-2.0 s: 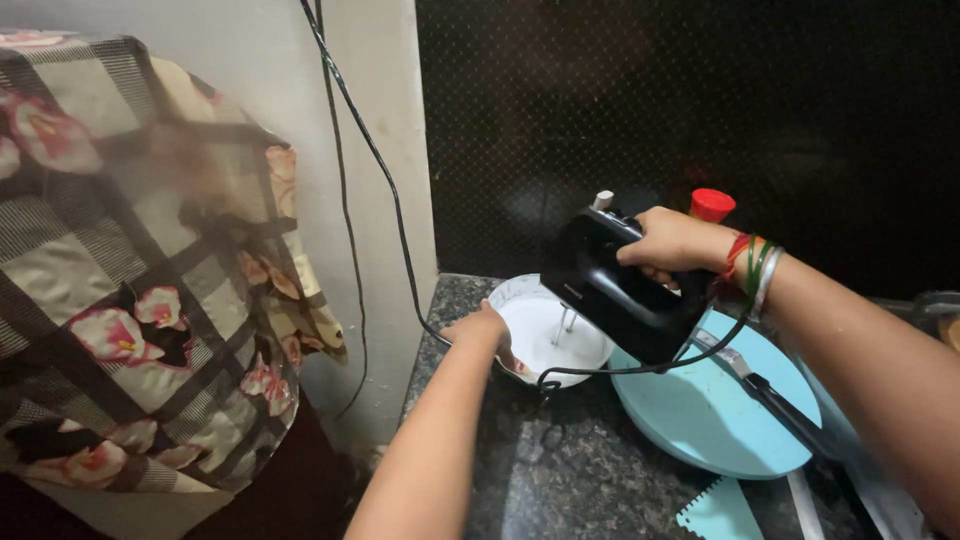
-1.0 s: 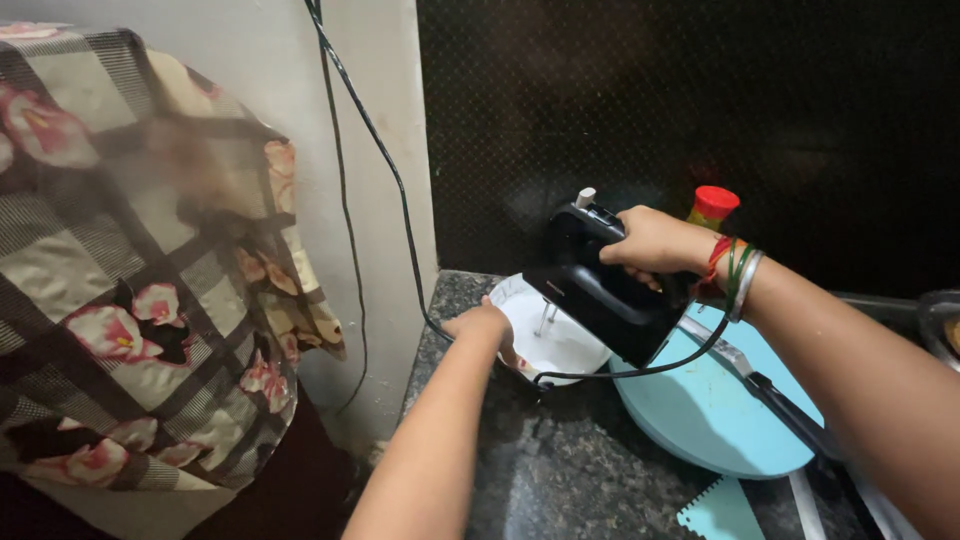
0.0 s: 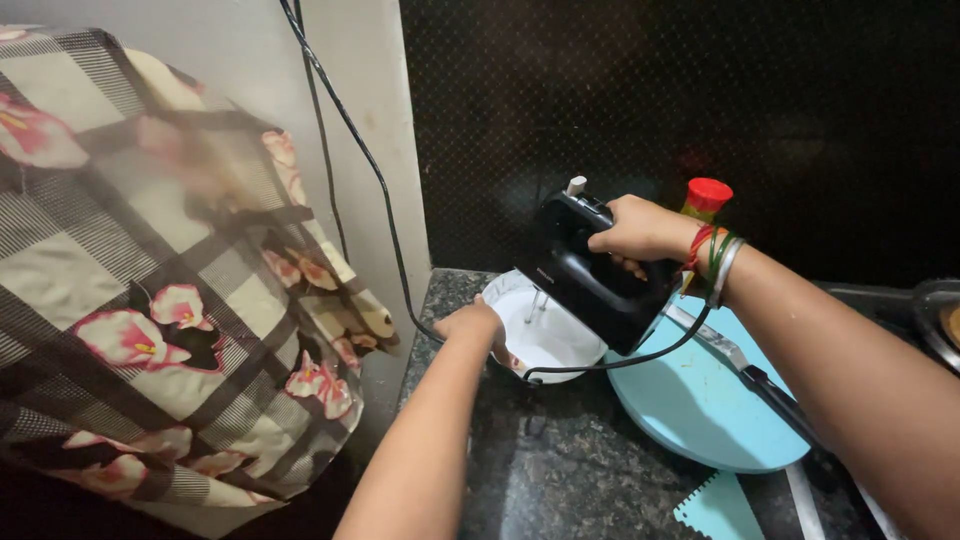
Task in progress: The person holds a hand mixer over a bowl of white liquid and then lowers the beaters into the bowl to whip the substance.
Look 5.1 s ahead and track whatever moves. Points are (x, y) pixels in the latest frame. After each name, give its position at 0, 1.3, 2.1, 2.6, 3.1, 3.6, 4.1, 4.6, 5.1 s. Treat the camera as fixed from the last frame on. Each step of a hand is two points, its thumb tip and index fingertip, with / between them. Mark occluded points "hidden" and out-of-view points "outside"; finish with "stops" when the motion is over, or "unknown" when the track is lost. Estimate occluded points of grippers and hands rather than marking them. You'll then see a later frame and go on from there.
black electric hand mixer: (600, 273) (588, 269) (619, 278) (590, 270) (618, 280) (613, 266) (585, 268) (627, 274) (593, 257)
right hand: (593, 247)/(606, 249) (581, 244)/(599, 245) (618, 249)/(632, 251) (585, 242)/(601, 248) (614, 254)/(630, 254) (611, 237)/(625, 242) (579, 246)/(593, 238) (627, 247)/(641, 247) (587, 231)/(599, 230)

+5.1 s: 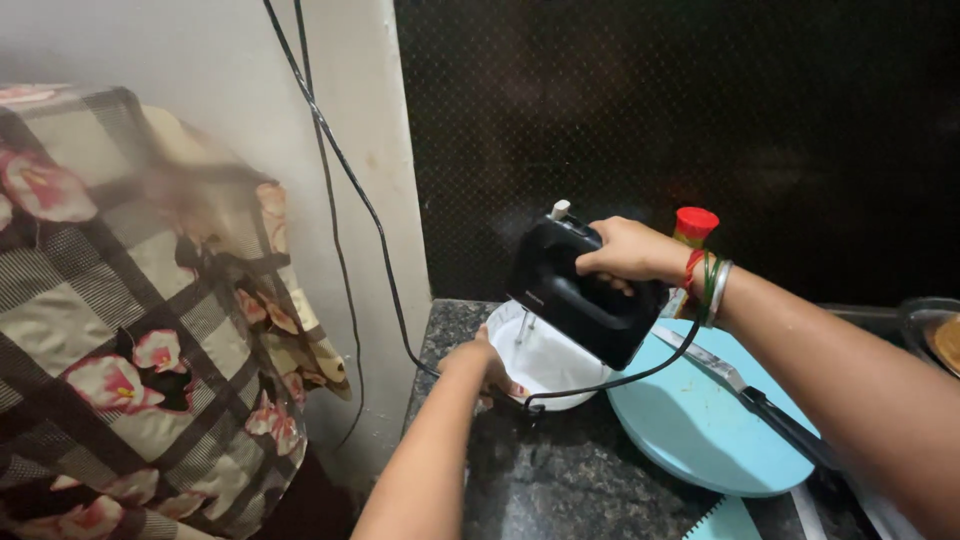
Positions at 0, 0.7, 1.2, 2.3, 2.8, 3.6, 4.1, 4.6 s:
black electric hand mixer: (586, 293) (596, 304) (595, 303) (595, 299) (595, 304) (610, 320) (599, 311) (597, 313)
right hand: (580, 268)/(591, 266) (595, 284)/(602, 279) (595, 285)/(599, 271) (597, 280)/(603, 265) (592, 284)/(603, 275) (579, 274)/(620, 297) (570, 263)/(610, 289) (568, 267)/(612, 294)

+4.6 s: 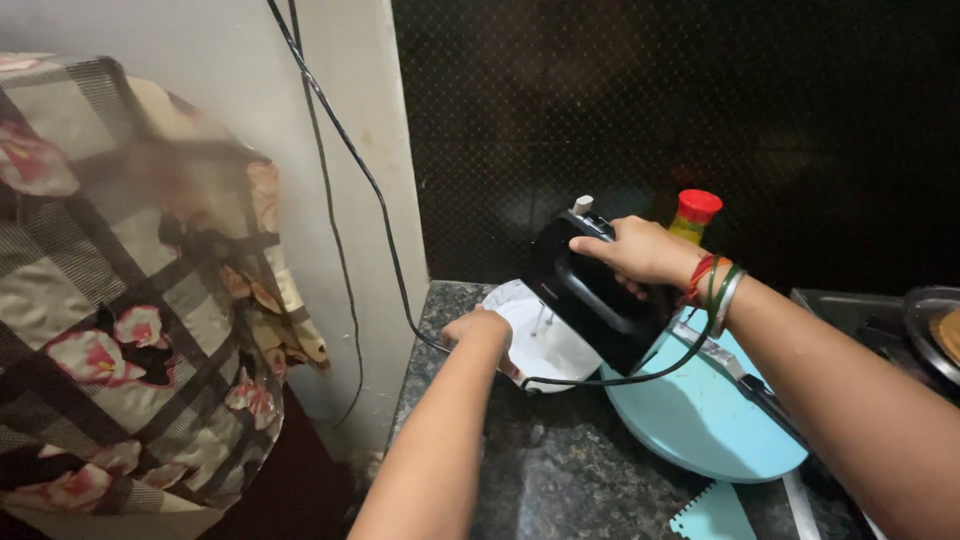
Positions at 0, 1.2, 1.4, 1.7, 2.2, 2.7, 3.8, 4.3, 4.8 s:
black electric hand mixer: (603, 293) (605, 297) (610, 307) (597, 303) (596, 300) (598, 298) (618, 303) (575, 281) (604, 302)
left hand: (518, 376)/(476, 302) (514, 376)/(483, 321) (513, 376)/(478, 318) (516, 377)/(476, 309) (517, 380)/(485, 316) (519, 381)/(488, 317) (519, 381)/(489, 318) (517, 379)/(485, 315) (520, 376)/(483, 312)
right hand: (575, 245)/(619, 274) (581, 249)/(620, 274) (583, 256)/(628, 282) (572, 254)/(614, 279) (571, 250)/(615, 282) (572, 248)/(619, 279) (593, 253)/(645, 286) (553, 235)/(603, 268) (578, 253)/(628, 281)

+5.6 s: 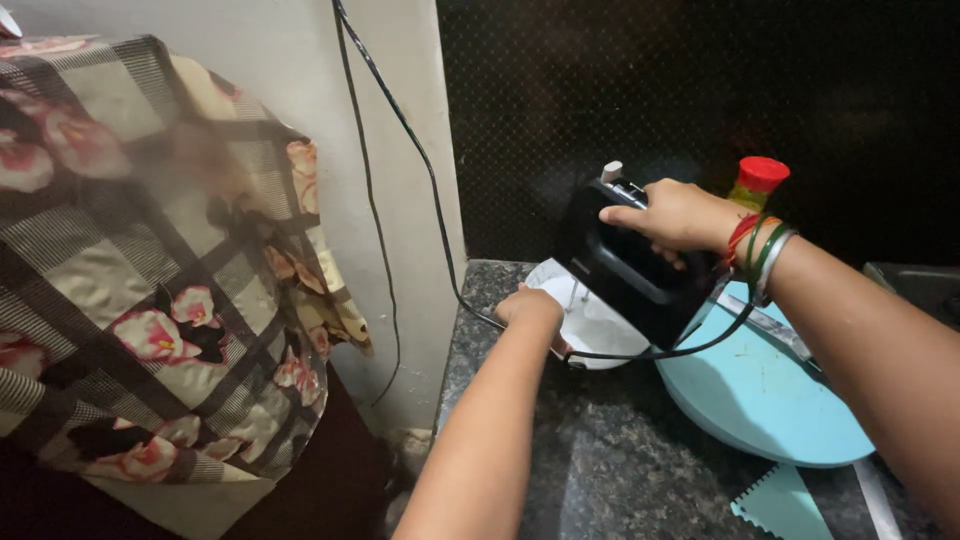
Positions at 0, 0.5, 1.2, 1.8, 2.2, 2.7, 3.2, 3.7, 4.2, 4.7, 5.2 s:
black electric hand mixer: (634, 264) (683, 280) (645, 270) (690, 280) (644, 267) (676, 286) (679, 274) (657, 261) (687, 280) (674, 263) (666, 277)
right hand: (605, 216)/(658, 246) (657, 228)/(708, 258) (617, 227)/(668, 254) (665, 228)/(713, 258) (622, 218)/(669, 247) (647, 237)/(689, 260) (673, 186)/(694, 245) (649, 172)/(684, 241) (669, 200)/(720, 259) (643, 209)/(706, 243) (634, 217)/(698, 261)

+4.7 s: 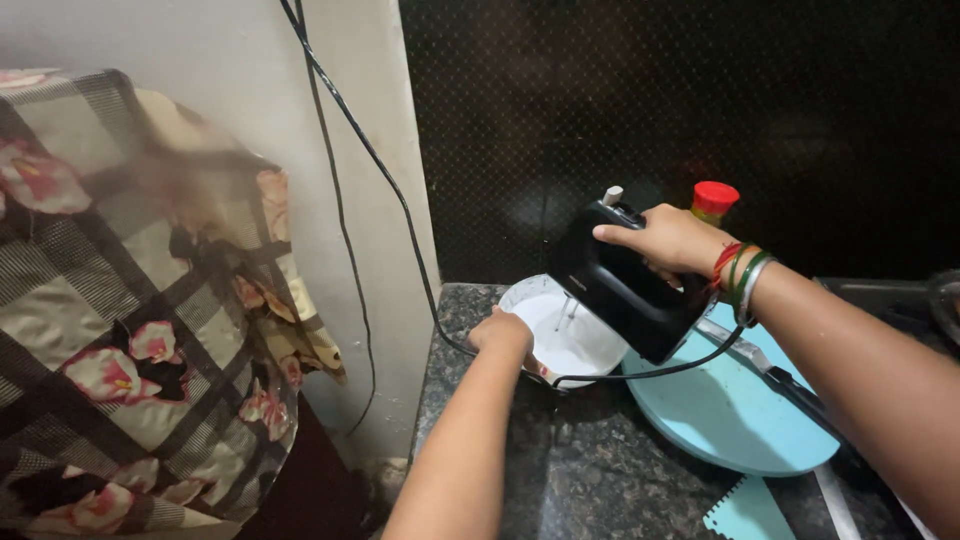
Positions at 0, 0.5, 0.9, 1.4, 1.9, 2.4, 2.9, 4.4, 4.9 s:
black electric hand mixer: (630, 283) (623, 298) (655, 291) (617, 284) (645, 288) (621, 301) (621, 302) (635, 301) (633, 309)
white mixing bowl: (562, 330) (557, 331) (563, 329) (564, 329) (562, 331) (559, 338) (564, 350) stops
left hand: (539, 371)/(490, 307) (539, 376)/(501, 317) (538, 375)/(495, 312) (547, 372)/(492, 302) (519, 340)/(502, 342) (496, 347)/(497, 352) (499, 357)/(501, 352) (531, 384)/(487, 310) (527, 386)/(487, 307)
right hand: (600, 234)/(658, 264) (591, 242)/(651, 281) (634, 230)/(678, 270) (586, 230)/(640, 267) (620, 232)/(669, 271) (590, 246)/(646, 281) (594, 248)/(640, 279) (603, 245)/(658, 276) (600, 251)/(654, 284)

